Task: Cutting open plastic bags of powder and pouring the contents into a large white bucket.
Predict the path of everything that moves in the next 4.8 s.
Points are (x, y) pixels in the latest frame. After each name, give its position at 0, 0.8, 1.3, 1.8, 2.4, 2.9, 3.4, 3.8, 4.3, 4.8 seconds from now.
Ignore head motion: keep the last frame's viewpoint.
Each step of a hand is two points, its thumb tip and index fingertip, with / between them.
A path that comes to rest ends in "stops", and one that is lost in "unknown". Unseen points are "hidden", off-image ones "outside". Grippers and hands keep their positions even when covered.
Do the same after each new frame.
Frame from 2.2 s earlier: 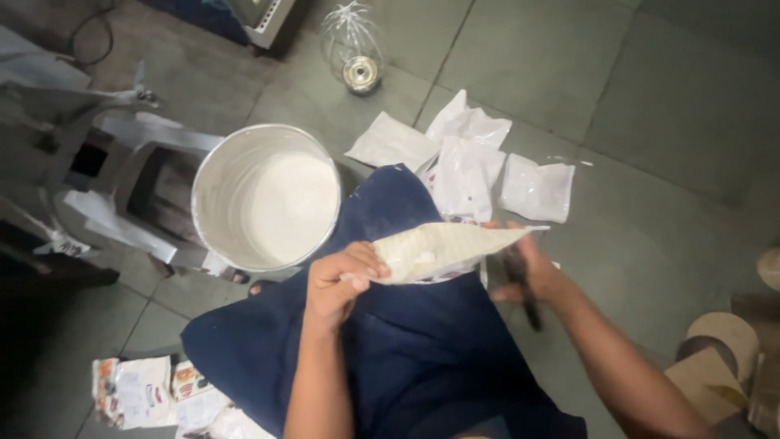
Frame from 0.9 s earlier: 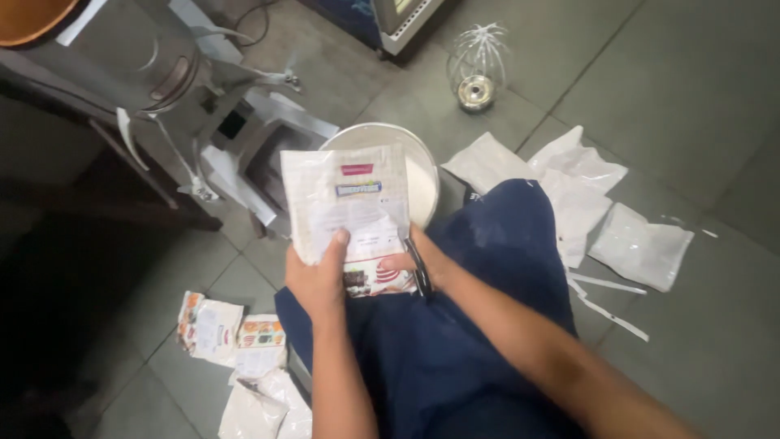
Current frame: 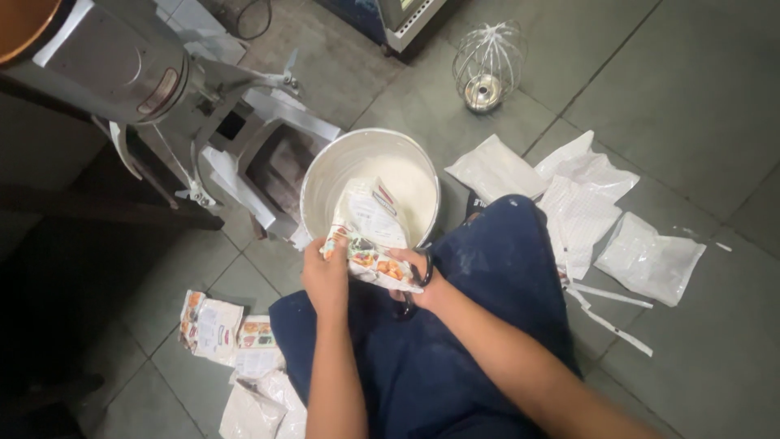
large black-handled scissors: (412, 278) (414, 273) (420, 270) (416, 264) (409, 276) (410, 247) (426, 203) (410, 225) (420, 250) (423, 243)
printed white plastic bag: (372, 238) (368, 232) (372, 231) (376, 221) (356, 210) (357, 212) (382, 218) (388, 237) (357, 224) (360, 213)
left hand: (342, 242)/(330, 242) (314, 231)/(321, 246) (344, 239)/(345, 257) (374, 242)/(376, 262) (362, 229)/(362, 231) (364, 230)/(362, 242) (376, 235)/(370, 241) (364, 219)/(364, 231) (348, 208)/(358, 222) (351, 208)/(362, 220)
right hand: (395, 249)/(381, 257) (394, 246)/(380, 252) (399, 243)/(384, 250) (401, 240)/(383, 248) (399, 243)/(396, 264) (398, 264)/(402, 243) (429, 203)/(418, 188) (425, 229)/(412, 214) (419, 256)/(417, 244) (418, 250)/(420, 239)

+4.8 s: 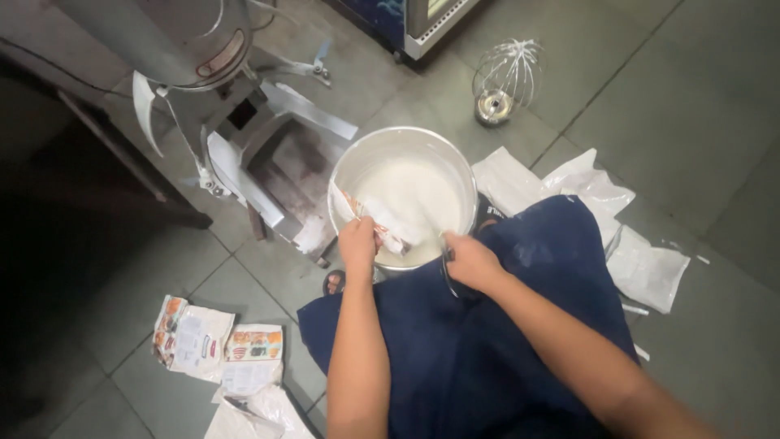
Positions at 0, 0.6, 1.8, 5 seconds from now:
large black-handled scissors: (445, 256) (441, 255) (432, 248) (429, 262)
printed white plastic bag: (378, 222) (380, 205) (369, 216) (580, 212)
printed white plastic bag: (236, 424) (236, 424) hidden outside
left hand: (369, 216)/(378, 230) (352, 212)/(361, 222) (356, 211)/(366, 223) outside
right hand: (441, 264)/(442, 252) (436, 268)/(443, 247) (434, 265)/(435, 255) (457, 261)/(417, 261)

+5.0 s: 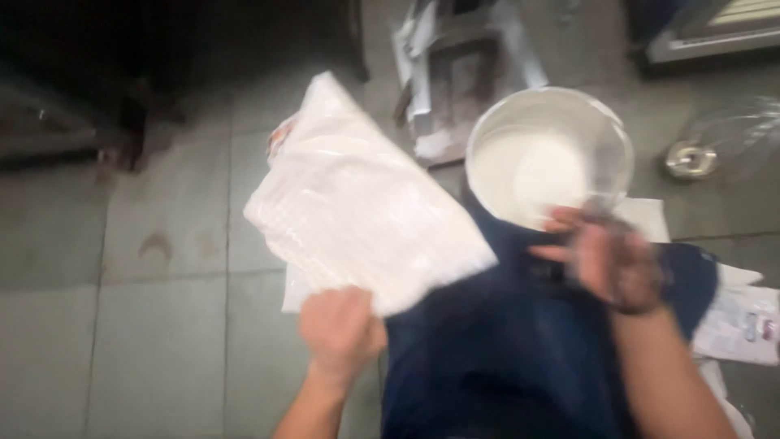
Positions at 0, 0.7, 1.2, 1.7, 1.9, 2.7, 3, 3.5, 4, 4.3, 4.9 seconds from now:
large black-handled scissors: (606, 226) (702, 343) outside outside (715, 427) outside outside outside outside outside outside
printed white plastic bag: (363, 207) (697, 374) outside outside outside outside outside outside outside outside outside
left hand: (370, 314)/(370, 299) (772, 370)/outside outside outside outside outside outside outside outside outside (775, 389)/outside
right hand: (645, 244)/(589, 217) (668, 396)/(688, 339) outside outside outside/(747, 408) outside outside outside/(750, 437) outside outside outside

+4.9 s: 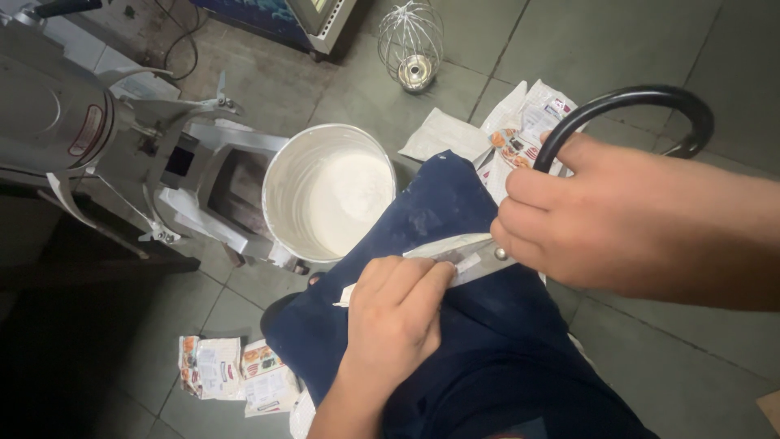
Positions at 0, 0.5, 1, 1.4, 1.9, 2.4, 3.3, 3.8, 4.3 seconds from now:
large black-handled scissors: (518, 248) (620, 217) (572, 295) (548, 286) (559, 279) (574, 266) (528, 229) (565, 227) (606, 165)
printed white plastic bag: (433, 251) (449, 259) (492, 251) (500, 252) (497, 254) (486, 254) (476, 263) (476, 254) (502, 242)
left hand: (437, 291)/(449, 266) (435, 269)/(432, 265) (484, 261)/(481, 260) (494, 267)/(494, 254) (497, 270)/(499, 254) (490, 268)/(488, 250) (455, 266)/(447, 260) (476, 279)/(472, 264) (464, 251)/(463, 241)
right hand: (578, 245)/(532, 212) (663, 268)/(613, 201) (552, 332)/(561, 269) (540, 338)/(544, 271) (549, 323)/(562, 260) (551, 311)/(565, 250) (539, 255)/(531, 228) (563, 243)/(564, 222) (559, 217)/(583, 182)

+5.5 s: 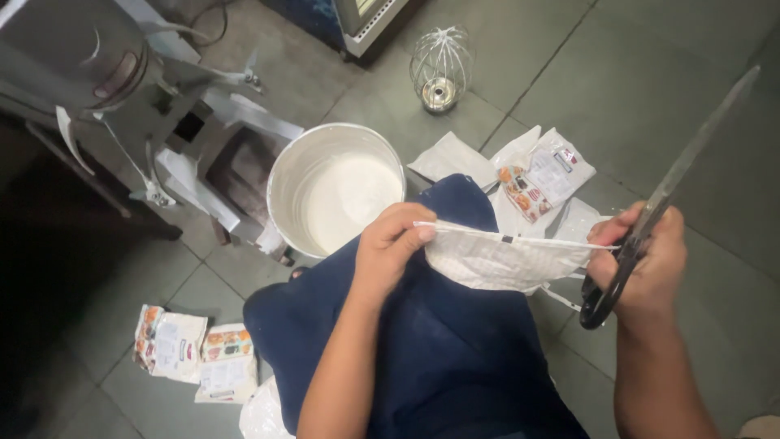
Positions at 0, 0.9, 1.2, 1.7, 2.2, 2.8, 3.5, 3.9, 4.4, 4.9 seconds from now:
large black-handled scissors: (652, 213) (650, 213) (677, 221) (625, 199) (622, 229) (686, 308) (648, 272) (632, 263) (615, 263) (615, 274)
printed white plastic bag: (506, 259) (502, 252) (502, 248) (504, 243) (504, 255) (485, 247) (478, 246) (481, 247) (487, 246) (511, 252)
left hand: (433, 237)/(431, 226) (426, 223)/(436, 215) (420, 222)/(430, 215) (426, 220)/(434, 211) (427, 228)/(433, 217) (399, 205)/(412, 205) (395, 202)/(409, 203) (400, 199)/(412, 200) (409, 200)/(423, 200) (442, 208)/(455, 208)
right hand: (597, 250)/(628, 223) (597, 255)/(627, 229) (612, 260)/(646, 225) (580, 237)/(602, 199) (582, 265)/(607, 231) (656, 318)/(670, 264) (683, 343)/(650, 244) (665, 332)/(633, 242) (631, 316)/(622, 245) (621, 319)/(622, 258)

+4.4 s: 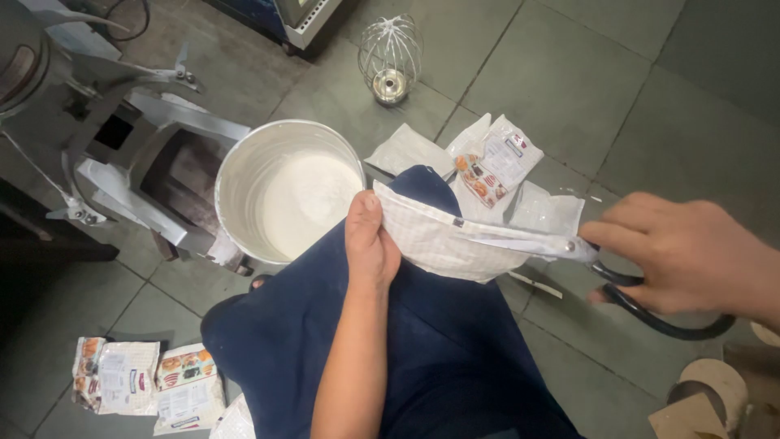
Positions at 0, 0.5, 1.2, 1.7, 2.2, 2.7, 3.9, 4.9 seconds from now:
large black-handled scissors: (579, 250) (579, 260) (569, 261) (578, 269) (707, 241) (515, 257) (335, 251) (351, 273)
printed white plastic bag: (453, 241) (478, 246) (512, 252) (518, 259) (494, 245) (456, 250) (272, 233) (298, 241)
left hand: (371, 199)/(385, 199) (406, 205)/(419, 205) (467, 225)/(476, 220) (509, 249)/(510, 242) (425, 247)/(433, 246) (420, 298)/(412, 245) (259, 249)/(231, 251) (259, 244)/(250, 259)
right hand: (596, 300)/(584, 231) (587, 304)/(584, 244) (568, 307)/(577, 248) (569, 312)/(577, 254) (654, 285)/(719, 195) (492, 278)/(482, 223) (307, 267)/(307, 233) (326, 253)/(315, 262)

